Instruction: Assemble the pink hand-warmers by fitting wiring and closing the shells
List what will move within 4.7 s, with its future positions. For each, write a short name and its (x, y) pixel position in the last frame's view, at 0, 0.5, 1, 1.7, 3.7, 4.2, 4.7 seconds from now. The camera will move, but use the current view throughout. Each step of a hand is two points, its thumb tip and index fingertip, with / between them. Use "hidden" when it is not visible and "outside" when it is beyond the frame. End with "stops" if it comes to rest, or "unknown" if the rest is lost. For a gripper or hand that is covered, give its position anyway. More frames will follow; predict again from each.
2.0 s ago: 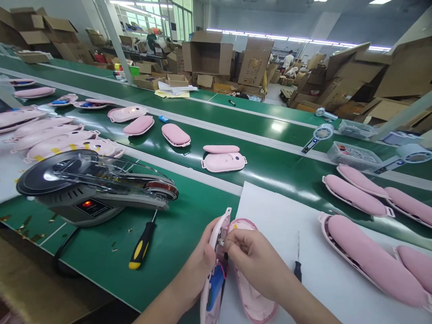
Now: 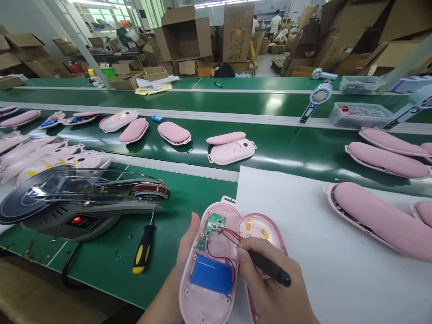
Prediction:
pink hand-warmer: (229, 265) (229, 266) (231, 268) (233, 267) (233, 259) (227, 267) (235, 273)
small black screwdriver: (260, 260) (259, 261) (254, 256) (252, 276) (304, 227) stops
left hand: (199, 210)/(244, 222) (200, 210)/(244, 225) (206, 214)/(245, 226) (210, 216)/(249, 229) (219, 266)/(225, 206) (209, 236)/(214, 206) (222, 283)/(236, 237)
right hand: (242, 252)/(237, 260) (241, 252)/(238, 258) (239, 250)/(235, 258) (241, 263)/(236, 266) unknown

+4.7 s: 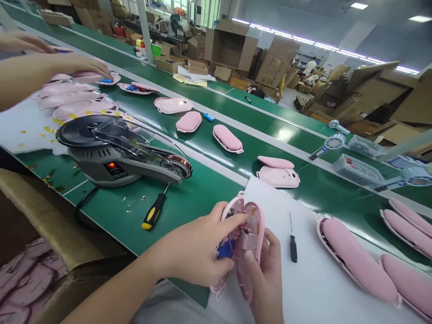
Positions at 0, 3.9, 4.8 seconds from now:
pink hand-warmer: (240, 248) (255, 258) (270, 215)
left hand: (232, 249)/(249, 221) (255, 217)/(260, 250) (241, 222)/(249, 220)
right hand: (248, 249)/(256, 229) (251, 250)/(253, 224) (262, 232)/(254, 218)

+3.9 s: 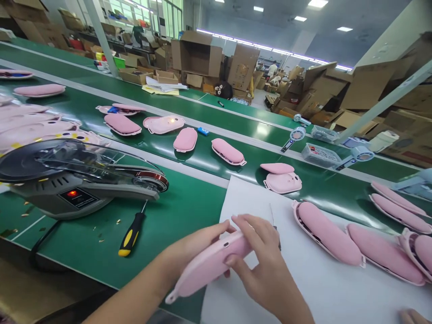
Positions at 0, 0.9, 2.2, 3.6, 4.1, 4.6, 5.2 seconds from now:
pink hand-warmer: (211, 264) (235, 214) (294, 157) stops
pink hand-warmer: (228, 151) (228, 151) (234, 143) (239, 242) (229, 241) (235, 239) (240, 241)
left hand: (233, 218)/(242, 248) (222, 225)/(230, 222) unknown
right hand: (230, 252)/(230, 225) (243, 230)/(234, 219) (229, 170)/(234, 157) (228, 223)/(228, 221) (225, 229)/(223, 246) stops

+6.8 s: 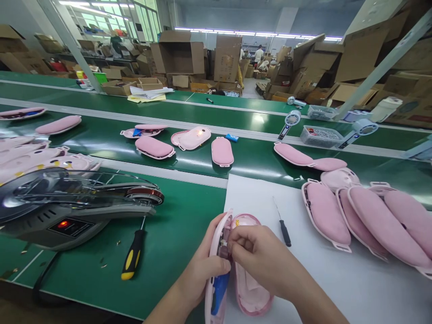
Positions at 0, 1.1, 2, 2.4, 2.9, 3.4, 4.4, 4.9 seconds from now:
pink hand-warmer: (233, 267) (228, 260) (210, 255) (208, 256) (208, 268) (214, 262) (206, 269) (206, 265)
left hand: (227, 269)/(228, 216) (211, 237)/(212, 213) (200, 232)/(193, 205) (199, 236)/(204, 221) (198, 238)/(205, 209) (205, 239)/(199, 199) (220, 261)/(211, 212) unknown
right hand: (238, 249)/(241, 258) (246, 247)/(246, 231) (217, 251)/(225, 226) (214, 260)/(220, 228) (222, 272)/(224, 237) (220, 256)/(227, 229) (206, 283)/(214, 245) unknown

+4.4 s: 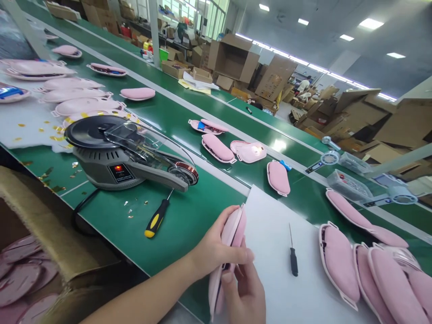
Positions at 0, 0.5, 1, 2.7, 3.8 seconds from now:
pink hand-warmer: (227, 257) (235, 253) (247, 247) (237, 281) (263, 235)

